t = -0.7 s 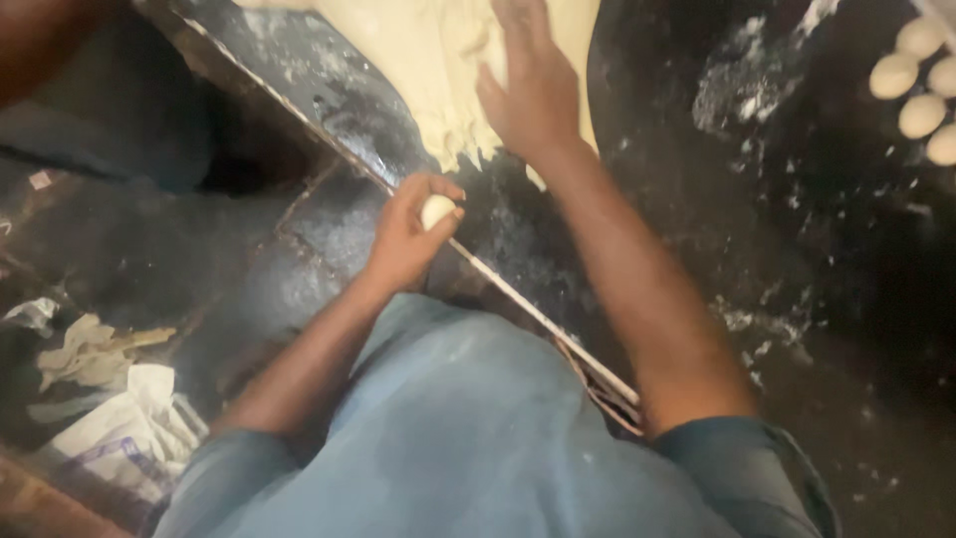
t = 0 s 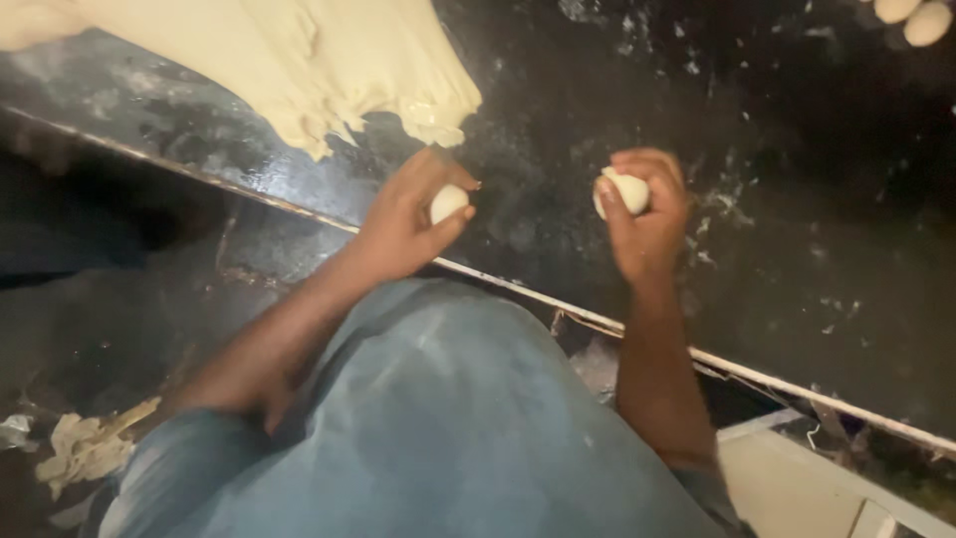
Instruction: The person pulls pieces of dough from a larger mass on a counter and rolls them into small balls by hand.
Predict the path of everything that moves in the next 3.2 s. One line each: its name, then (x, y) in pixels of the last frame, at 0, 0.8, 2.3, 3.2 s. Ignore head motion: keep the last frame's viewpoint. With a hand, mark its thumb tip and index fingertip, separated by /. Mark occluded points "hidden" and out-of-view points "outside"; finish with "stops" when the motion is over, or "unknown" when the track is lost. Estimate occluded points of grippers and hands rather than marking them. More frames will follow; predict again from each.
small dough ball: (448, 203) (353, 260) hidden (580, 197)
small dough ball: (623, 194) hidden hidden (732, 297)
left hand: (465, 211)/(465, 187) (370, 258)/(367, 239) (648, 225)/(648, 190) (599, 220)/(597, 185)
right hand: (610, 193)/(620, 188) (352, 74)/(355, 46) (691, 239)/(718, 237) (703, 277)/(733, 276)

